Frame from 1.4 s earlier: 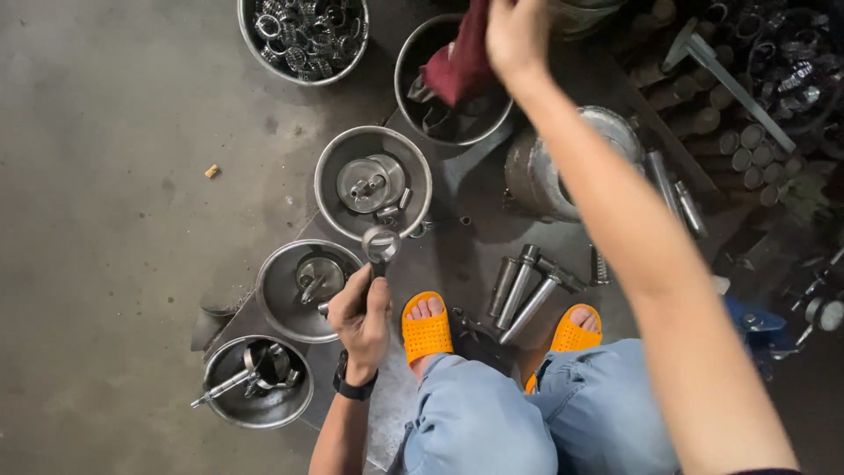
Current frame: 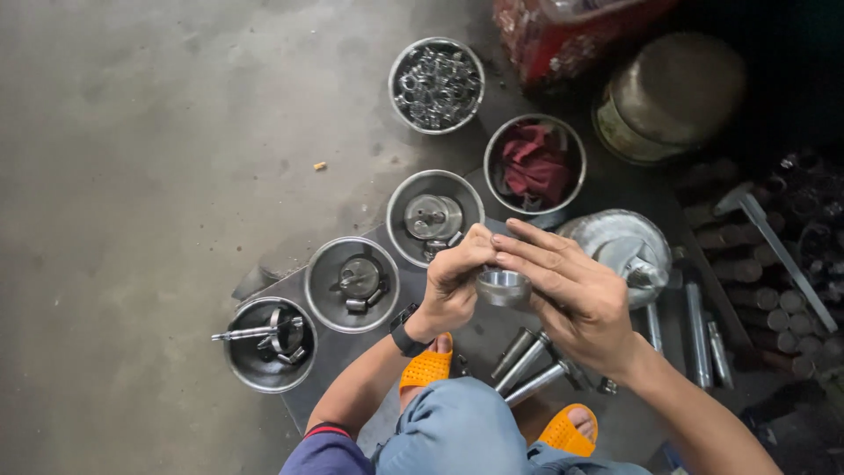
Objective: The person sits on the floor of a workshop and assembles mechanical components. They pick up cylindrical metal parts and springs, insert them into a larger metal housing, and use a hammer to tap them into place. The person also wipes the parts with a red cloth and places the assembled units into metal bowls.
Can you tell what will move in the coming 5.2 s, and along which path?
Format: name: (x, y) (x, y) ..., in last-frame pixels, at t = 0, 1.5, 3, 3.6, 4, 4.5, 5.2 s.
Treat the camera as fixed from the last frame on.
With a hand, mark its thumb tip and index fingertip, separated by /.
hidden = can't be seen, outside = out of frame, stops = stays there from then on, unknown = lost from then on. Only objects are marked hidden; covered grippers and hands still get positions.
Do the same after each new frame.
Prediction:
steel connecting rod: (493, 280) (749, 289) (674, 280) (789, 322) outside outside (668, 359)
crankshaft half with pin: (625, 260) (625, 260) (625, 260) (707, 284) (766, 401) (753, 406) (596, 335)
left hand: (491, 261)/(511, 264) (589, 287)/(593, 297) (661, 289)/(661, 256) (692, 296)/(701, 290) (697, 406)/(731, 403) (802, 444)/(804, 401) (582, 256)/(615, 276)
right hand: (512, 281)/(493, 261) (738, 308)/(789, 273) (671, 282)/(674, 279) (786, 333)/(783, 316) outside outside (680, 417)/(671, 356)

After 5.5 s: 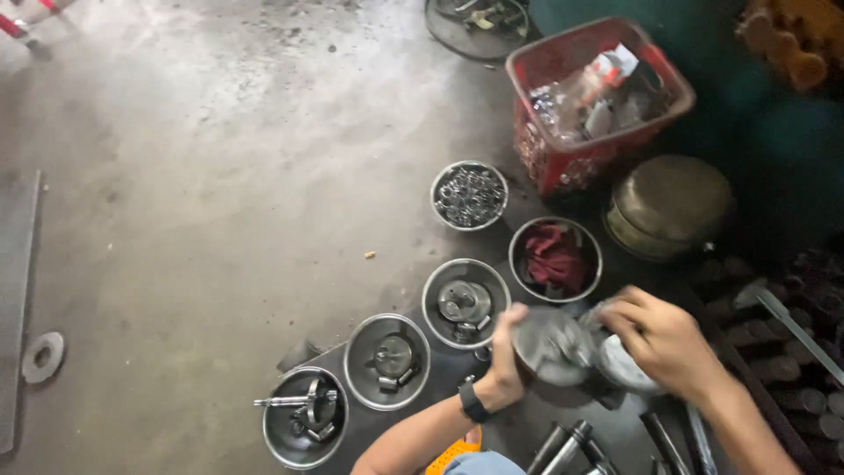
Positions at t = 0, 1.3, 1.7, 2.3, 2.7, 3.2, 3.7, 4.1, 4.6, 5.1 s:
steel connecting rod: (596, 323) (598, 369) (449, 213) (94, 39) (523, 227) (709, 372) (672, 356) (677, 336) stops
crankshaft half with pin: (554, 346) (544, 362) (358, 256) outside (440, 256) (678, 336) (637, 338) stops
steel-handled hammer: (680, 447) (680, 447) (680, 447) (680, 447) (680, 447) (680, 447) (680, 447) (680, 447) (687, 462) (764, 439)
left hand: (523, 309)/(543, 312) (535, 358)/(553, 324) (275, 247)/(339, 199) outside (410, 257)/(429, 199) (669, 316)/(687, 300) (621, 366)/(638, 319) (637, 368)/(629, 317) (656, 357)/(654, 319) (657, 348)/(656, 323)
right hand: (605, 319)/(596, 322) (555, 276)/(557, 224) (559, 265)/(590, 189) (519, 359)/(508, 332) (594, 343)/(635, 262) (678, 357)/(735, 353) (662, 354)/(701, 327) (676, 434)/(676, 431) (676, 414)/(691, 398) (762, 377)/(743, 377)

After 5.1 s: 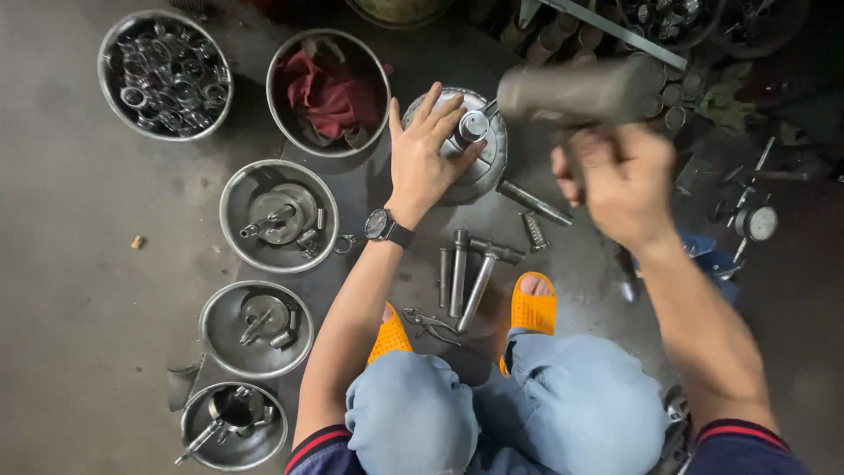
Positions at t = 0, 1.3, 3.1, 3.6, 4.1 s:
steel-handled hammer: (596, 152) (573, 167) (577, 185) stops
left hand: (482, 141)/(467, 115) (485, 148)/(472, 105) (316, 89)/(312, 45) (283, 337)/(253, 306) unknown
right hand: (577, 131)/(561, 140) (533, 148)/(533, 142) (597, 250)/(597, 242) unknown

